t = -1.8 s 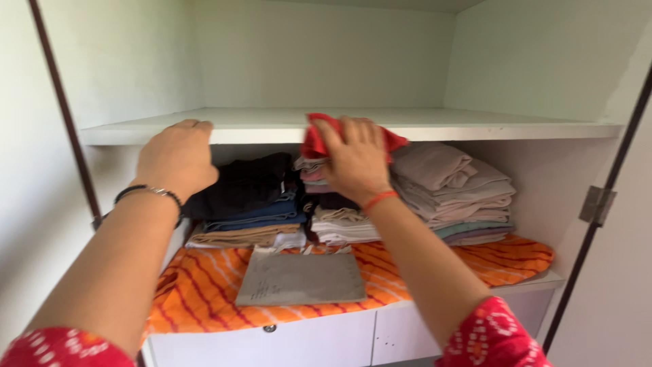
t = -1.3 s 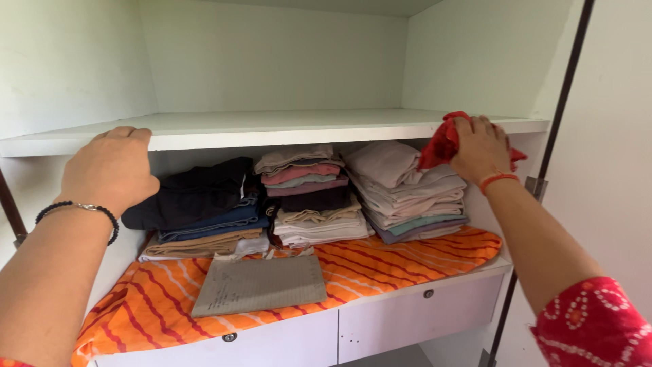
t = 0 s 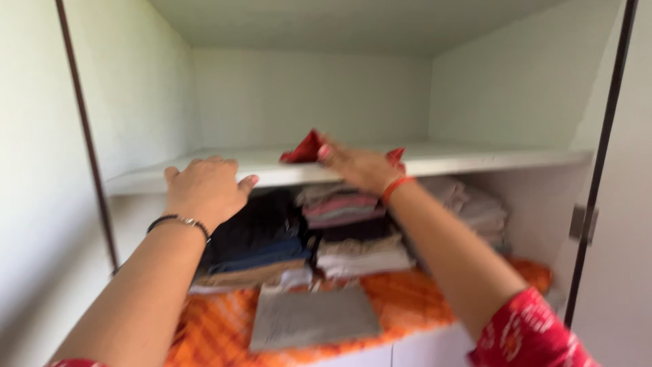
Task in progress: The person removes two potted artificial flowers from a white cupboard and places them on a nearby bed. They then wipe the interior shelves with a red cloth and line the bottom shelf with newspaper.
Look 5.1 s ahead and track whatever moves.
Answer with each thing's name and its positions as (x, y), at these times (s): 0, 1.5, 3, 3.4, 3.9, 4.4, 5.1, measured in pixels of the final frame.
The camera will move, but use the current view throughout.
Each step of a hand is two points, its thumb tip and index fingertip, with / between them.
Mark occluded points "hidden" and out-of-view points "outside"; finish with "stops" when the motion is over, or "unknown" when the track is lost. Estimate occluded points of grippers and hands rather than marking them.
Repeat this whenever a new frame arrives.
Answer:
red cloth: (318, 151) (477, 146) (360, 138) (203, 213) (322, 233) (385, 171) (285, 178)
left hand: (251, 185)/(231, 183) (361, 137)/(343, 142) (262, 156)/(244, 145) (175, 180)/(153, 154) (217, 188)/(194, 156) (206, 198)/(148, 178) (203, 239)/(184, 228)
right hand: (321, 158)/(329, 135) (466, 149)/(479, 149) (349, 145)/(355, 148) (234, 227)/(202, 218) (347, 207)/(340, 204) (438, 171)/(414, 153) (340, 148)/(316, 138)

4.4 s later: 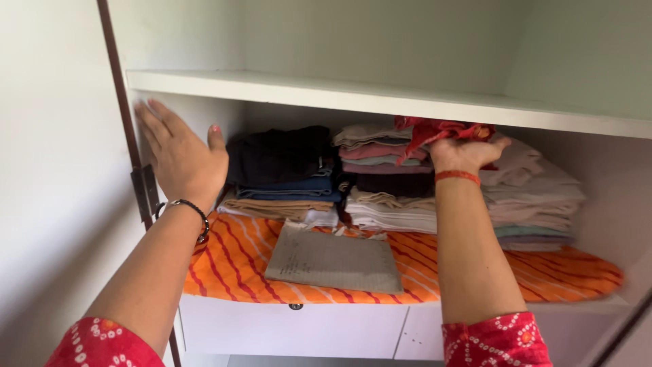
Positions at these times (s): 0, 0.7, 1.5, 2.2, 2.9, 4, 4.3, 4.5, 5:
red cloth: (440, 131) (319, 122) (410, 102) (483, 127) (478, 143) (244, 130) (181, 111) (196, 103) (349, 115)
left hand: (218, 130)/(157, 96) (216, 175)/(201, 160) (244, 191)/(233, 181) (266, 187)/(259, 165) (310, 149)/(300, 138) (207, 168)/(199, 162) (193, 172)/(189, 169) (186, 183)/(188, 184) (232, 193)/(238, 183)
right hand: (510, 141)/(484, 113) (389, 95)/(363, 79) (462, 97)/(442, 87) (571, 133)/(535, 105) (543, 98)/(523, 74) (280, 83)/(260, 67) (255, 85)/(228, 69) (282, 88)/(245, 63) (432, 110)/(400, 82)

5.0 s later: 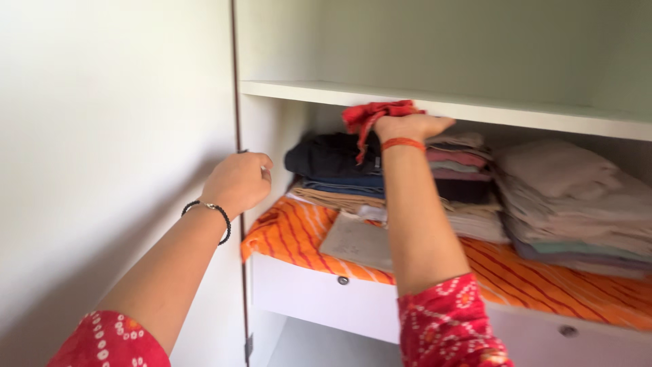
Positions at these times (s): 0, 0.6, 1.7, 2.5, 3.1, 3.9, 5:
red cloth: (375, 114) outside (322, 101) (507, 113) (615, 134) (585, 84) (556, 77)
left hand: (260, 173)/(268, 167) (379, 127)/(375, 104) (279, 124)/(274, 100) (388, 142)/(395, 96) (410, 132)/(407, 126) (396, 158)/(421, 114) (393, 168)/(420, 115)
right hand: (456, 108)/(426, 83) outside (297, 128)/(285, 94) (533, 142)/(523, 112) (629, 149)/(624, 119) (611, 68)/(603, 32) (569, 37)/(553, 43)

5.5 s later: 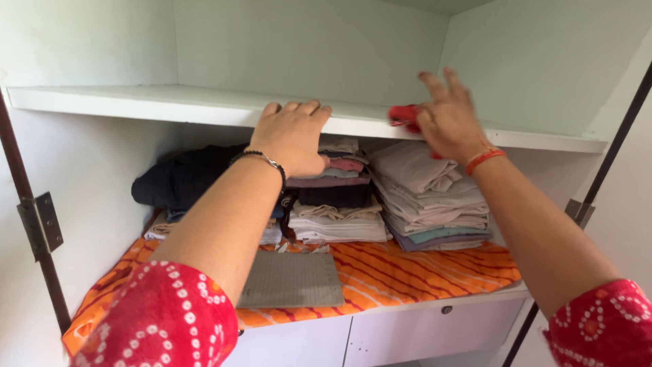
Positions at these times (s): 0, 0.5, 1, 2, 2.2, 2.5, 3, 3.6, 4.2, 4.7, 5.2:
red cloth: (410, 118) (310, 101) (383, 107) (509, 117) (446, 117) (547, 136) (481, 154) (267, 94) (194, 89) (454, 111) (516, 144)
left hand: (320, 162)/(325, 110) (215, 116)/(201, 80) (147, 72)/(138, 52) (297, 100)/(285, 113) (302, 101)/(288, 112) (311, 105)/(298, 114) (328, 118)/(321, 113) (129, 79)/(129, 44) (140, 109)/(142, 71) (175, 132)/(172, 93) (227, 144)/(225, 108)
right hand: (422, 112)/(418, 113) (318, 103)/(321, 96) (157, 81)/(172, 90) (492, 133)/(497, 114) (433, 141)/(428, 124) (514, 148)/(513, 129) (481, 141)/(487, 123) (242, 116)/(260, 86) (186, 110)/(171, 77) (453, 137)/(452, 108) (524, 137)/(525, 118)

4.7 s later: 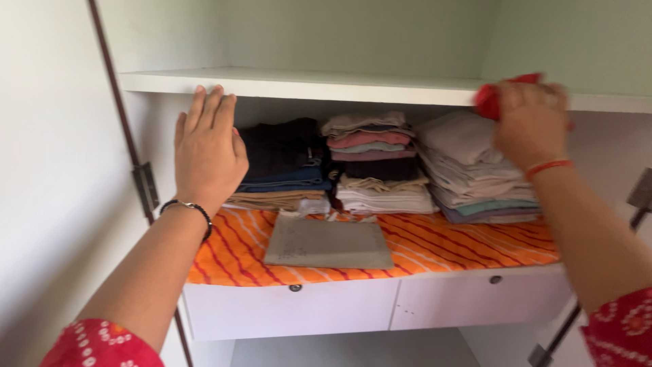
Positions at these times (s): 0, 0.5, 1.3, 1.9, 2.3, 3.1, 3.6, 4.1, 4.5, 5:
red cloth: (504, 96) (578, 128) (297, 250) (529, 347) (419, 241) (562, 366) outside hidden hidden hidden
left hand: (233, 132)/(230, 97) (277, 141)/(275, 107) (257, 227)/(263, 206) (322, 265)/(322, 256) (357, 276)/(352, 258) (360, 287)/(359, 256) (397, 336)/(397, 311) (460, 337)/(459, 350) (456, 342)/(473, 337) outside
right hand: (504, 123)/(503, 92) (588, 120)/(589, 98) (314, 257)/(293, 233) (508, 318)/(516, 330) (433, 253)/(423, 231) (536, 337)/(536, 327) outside outside/(560, 351) outside outside

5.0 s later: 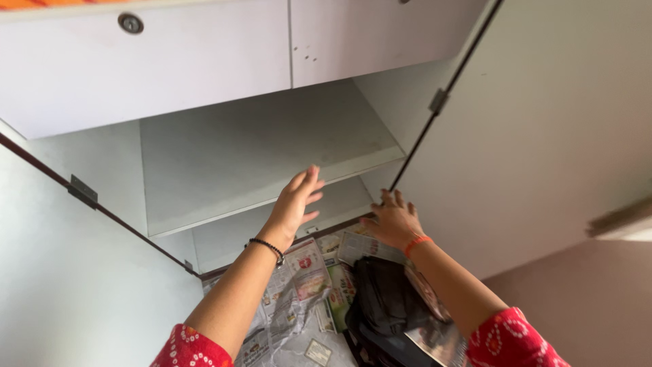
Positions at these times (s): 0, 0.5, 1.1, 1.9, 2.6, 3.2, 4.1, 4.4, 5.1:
large crumpled newspaper sheet: (287, 301) (287, 301) (305, 279) (336, 273) (332, 210) (293, 220) (253, 246) (248, 230) (251, 131)
left hand: (312, 171)/(314, 174) (292, 216)/(281, 209) (284, 236)/(277, 235) (321, 244)/(320, 243) (304, 168)/(299, 160) (236, 199)/(247, 190) (220, 186)/(227, 172) (188, 163)/(184, 138) (242, 167)/(228, 142)
right hand: (363, 222)/(373, 206) (370, 227)/(372, 216) (372, 236)/(390, 232) (356, 267)/(353, 251) (383, 145)/(378, 130) (352, 174)/(344, 165) (268, 172)/(261, 164) (276, 140)/(268, 134) (361, 86)/(357, 85)

